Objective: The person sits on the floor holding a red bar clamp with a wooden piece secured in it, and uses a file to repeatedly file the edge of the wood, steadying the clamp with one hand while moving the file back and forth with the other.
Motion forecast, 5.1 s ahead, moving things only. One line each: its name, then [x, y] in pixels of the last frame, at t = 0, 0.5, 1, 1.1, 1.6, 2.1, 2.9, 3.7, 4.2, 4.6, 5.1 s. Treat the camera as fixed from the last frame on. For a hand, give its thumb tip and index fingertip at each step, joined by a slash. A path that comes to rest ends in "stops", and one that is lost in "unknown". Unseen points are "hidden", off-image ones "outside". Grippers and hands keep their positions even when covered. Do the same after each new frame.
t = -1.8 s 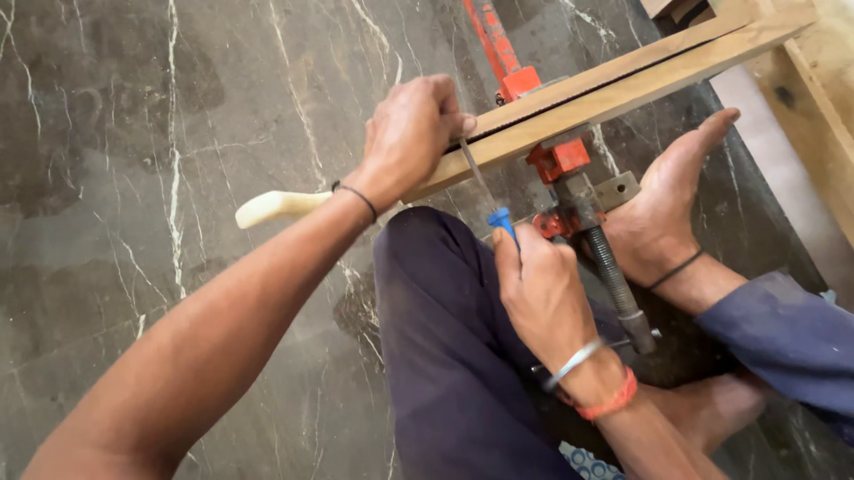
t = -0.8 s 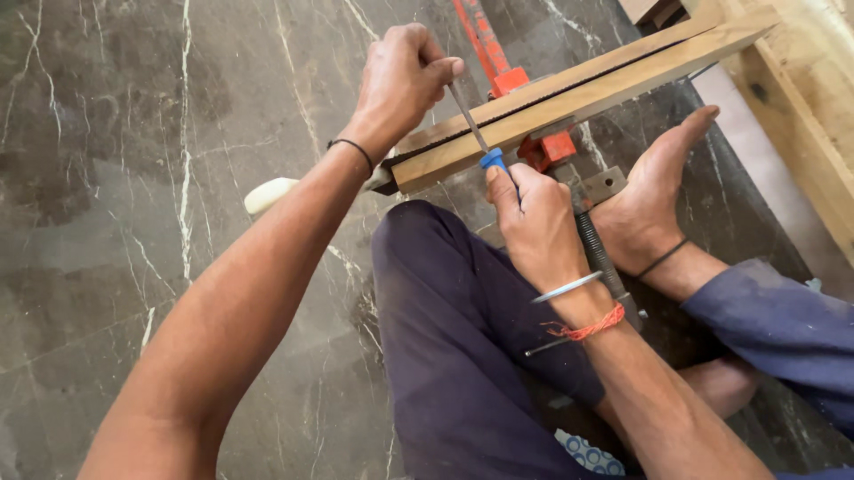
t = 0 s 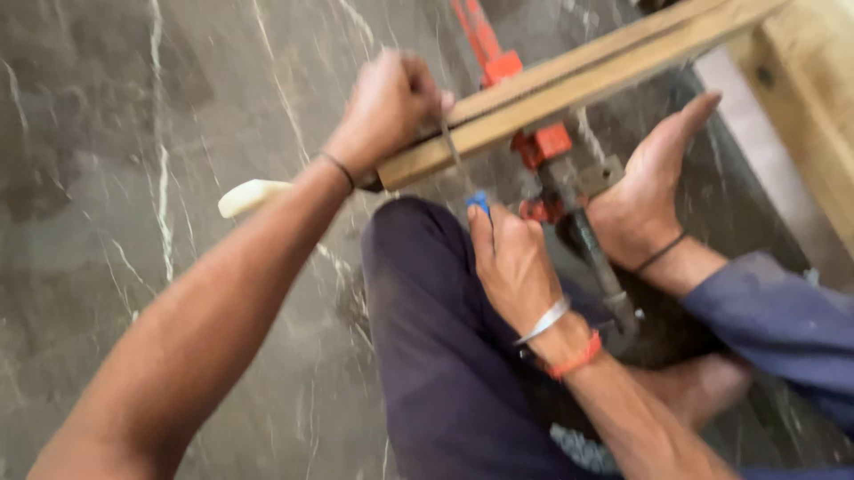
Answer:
metal file with blue handle: [468, 187] [472, 179] [453, 142] [454, 144] [453, 147] [468, 171] [464, 149] [478, 180] [474, 165] [482, 185] [477, 169]
left hand: [452, 98]/[427, 103] [448, 95]/[426, 99] [433, 62]/[414, 75] [434, 66]/[415, 79] [427, 67]/[411, 78] [439, 91]/[420, 99] [436, 67]/[417, 80] [443, 97]/[424, 104] [442, 82]/[426, 92] [448, 97]/[432, 102] [450, 84]/[429, 96]
right hand: [473, 205]/[482, 229] [476, 195]/[481, 217] [464, 171]/[471, 189] [468, 177]/[475, 193] [467, 182]/[473, 195] [476, 199]/[481, 214] [477, 179]/[481, 193] [492, 211]/[496, 225] [490, 204]/[498, 223] [494, 213]/[499, 229] [487, 196]/[494, 216]

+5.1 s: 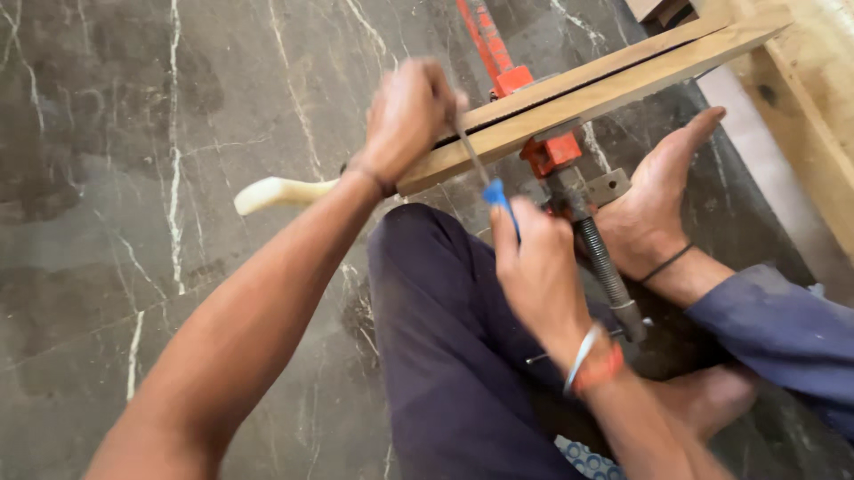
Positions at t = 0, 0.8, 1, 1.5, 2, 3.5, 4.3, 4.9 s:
metal file with blue handle: [486, 179] [480, 160] [488, 183] [487, 189] [494, 194] [484, 174] [462, 133] [480, 166]
left hand: [460, 97]/[439, 108] [453, 79]/[435, 93] [460, 102]/[438, 109] [459, 101]/[440, 112] [465, 106]/[444, 114] [457, 96]/[438, 107] [435, 57]/[420, 74] [454, 86]/[435, 99]
right hand: [495, 205]/[502, 224] [492, 187]/[497, 206] [497, 211]/[503, 228] [496, 214]/[504, 234] [505, 223]/[514, 242] [498, 205]/[508, 226] [475, 160]/[482, 179] [491, 191]/[499, 211]

